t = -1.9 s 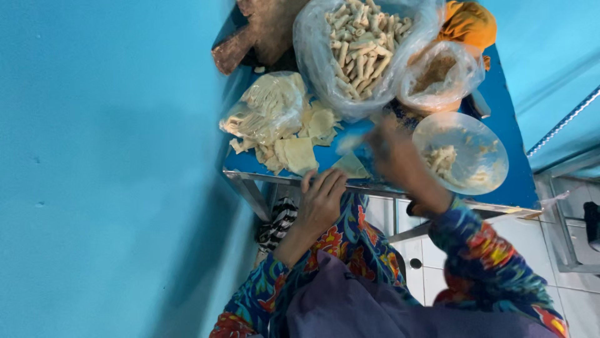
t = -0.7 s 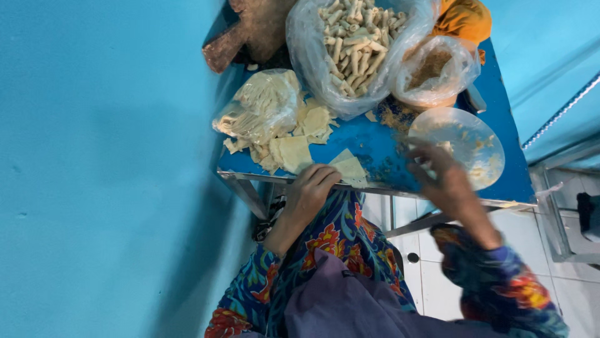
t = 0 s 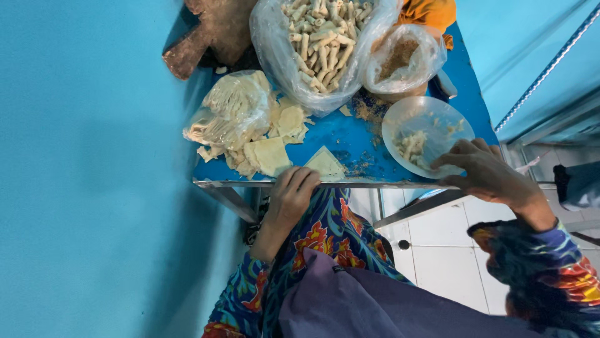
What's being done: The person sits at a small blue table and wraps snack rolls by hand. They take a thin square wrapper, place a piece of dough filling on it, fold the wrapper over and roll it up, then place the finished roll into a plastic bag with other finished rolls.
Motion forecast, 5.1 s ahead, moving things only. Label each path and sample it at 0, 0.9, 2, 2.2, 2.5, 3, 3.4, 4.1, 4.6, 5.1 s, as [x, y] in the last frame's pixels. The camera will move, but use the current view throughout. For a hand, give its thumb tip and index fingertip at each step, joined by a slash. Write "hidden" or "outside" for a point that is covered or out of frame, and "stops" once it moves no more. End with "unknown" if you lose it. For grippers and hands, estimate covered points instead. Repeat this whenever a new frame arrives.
left hand: [316, 182]/[316, 175] [307, 182]/[305, 177] [308, 181]/[305, 173] [308, 182]/[306, 172] [308, 183]/[306, 172] [303, 179]/[301, 167] [302, 179]/[299, 175] [310, 179]/[306, 174] [309, 184]/[311, 175] [309, 168]/[314, 164]
right hand: [439, 187]/[434, 167] [335, 158]/[317, 145] [333, 174]/[316, 157] [351, 141]/[334, 133] [382, 42]/[373, 35] [364, 68]/[367, 48] [334, 104]/[339, 91] [338, 177]/[331, 170] [338, 178]/[323, 159] [322, 166]/[315, 126]

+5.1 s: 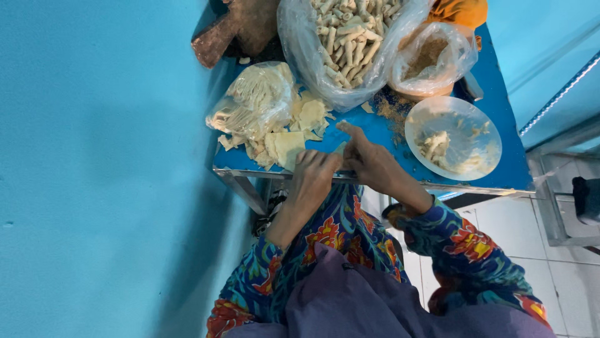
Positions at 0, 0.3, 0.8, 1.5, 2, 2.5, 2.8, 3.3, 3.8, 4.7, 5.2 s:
left hand: [332, 165]/[337, 162] [336, 168]/[337, 166] [334, 160]/[336, 164] [332, 170]/[333, 158] [339, 169]/[328, 143] [335, 171]/[330, 162] [333, 168]/[328, 159] [326, 164]/[318, 158] [320, 167]/[315, 161] [336, 175]/[338, 162] [327, 165]/[332, 158]
right hand: [345, 164]/[340, 125] [358, 169]/[343, 135] [349, 166]/[339, 131] [343, 173]/[340, 142] [343, 168]/[340, 121] [416, 31]/[422, 3] [401, 54]/[392, 38] [396, 57]/[406, 18] [338, 174]/[336, 157] [354, 155]/[353, 133] [343, 173]/[342, 139]

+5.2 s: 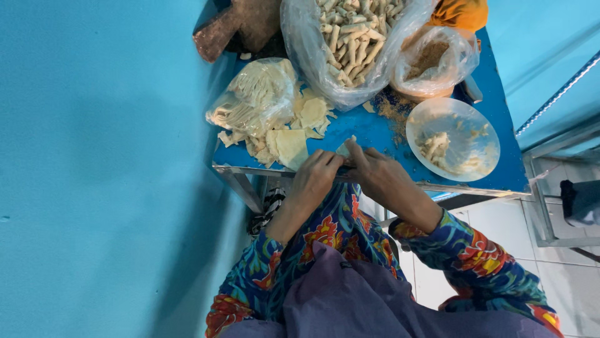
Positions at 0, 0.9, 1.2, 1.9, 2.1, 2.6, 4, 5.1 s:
thin pale square wrapper: hidden hidden hidden hidden hidden hidden [333, 157] [352, 160]
left hand: [333, 168]/[338, 161] [346, 150]/[344, 151] [346, 146]/[344, 147] [348, 165]/[347, 148] [353, 154]/[346, 125] [292, 166]/[292, 149] [327, 181]/[320, 157] [355, 175]/[354, 165]
right hand: [350, 176]/[351, 142] [355, 160]/[356, 126] [359, 155]/[356, 125] [362, 165]/[360, 135] [360, 166]/[356, 128] [345, 112]/[336, 86] [349, 164]/[338, 137] [492, 182]/[481, 165]

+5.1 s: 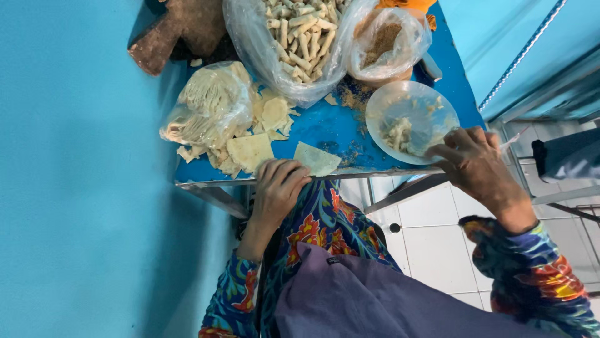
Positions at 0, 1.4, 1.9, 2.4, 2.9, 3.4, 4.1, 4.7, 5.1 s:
left hand: [309, 180]/[306, 170] [297, 185]/[296, 177] [301, 184]/[299, 175] [301, 183]/[298, 175] [296, 178]/[293, 170] [289, 173]/[278, 165] [293, 171]/[289, 169] [300, 178]/[296, 162] [297, 174]/[299, 162]
right hand: [440, 169]/[428, 154] [307, 170]/[294, 146] [315, 152]/[302, 135] [376, 40]/[370, 25] [349, 48]/[341, 21] [317, 123]/[321, 103] [328, 165]/[324, 148] [315, 162]/[311, 144] [316, 163]/[312, 145]

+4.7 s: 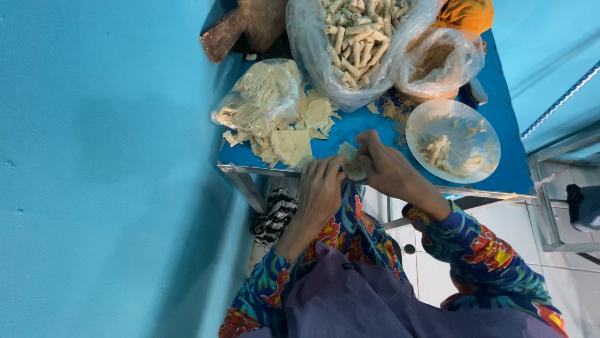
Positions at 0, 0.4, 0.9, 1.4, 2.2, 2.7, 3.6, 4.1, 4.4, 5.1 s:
left hand: [343, 173]/[342, 157] [340, 169]/[343, 158] [341, 165]/[337, 162] [349, 176]/[346, 165] [344, 163]/[348, 161] [346, 158]/[346, 158] [347, 159]/[348, 154] [340, 167]/[346, 158] [343, 170]/[342, 154] [298, 172]/[293, 159]
right hand: [361, 159]/[361, 141] [362, 160]/[361, 142] [365, 166]/[365, 143] [358, 174]/[358, 150] [355, 179]/[356, 142] [355, 159]/[354, 130] [361, 156]/[356, 129] [356, 175]/[357, 139] [356, 172]/[356, 144] [364, 104]/[359, 69]

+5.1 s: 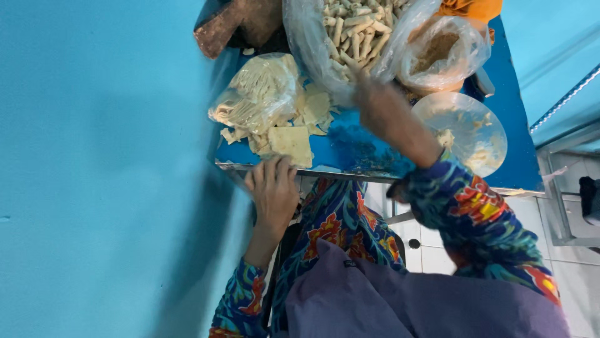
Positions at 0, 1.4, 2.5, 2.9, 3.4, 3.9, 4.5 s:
thin pale square wrapper: hidden [358, 91] [347, 158] stops
left hand: [294, 170]/[289, 157] [298, 168]/[298, 155] [338, 174]/[337, 167] stops
right hand: [362, 99]/[355, 63] [360, 99]/[365, 71] [457, 189]/[459, 168] [362, 166]/[340, 147] [349, 159]/[329, 140] [352, 166]/[334, 144] [425, 72]/[412, 67]

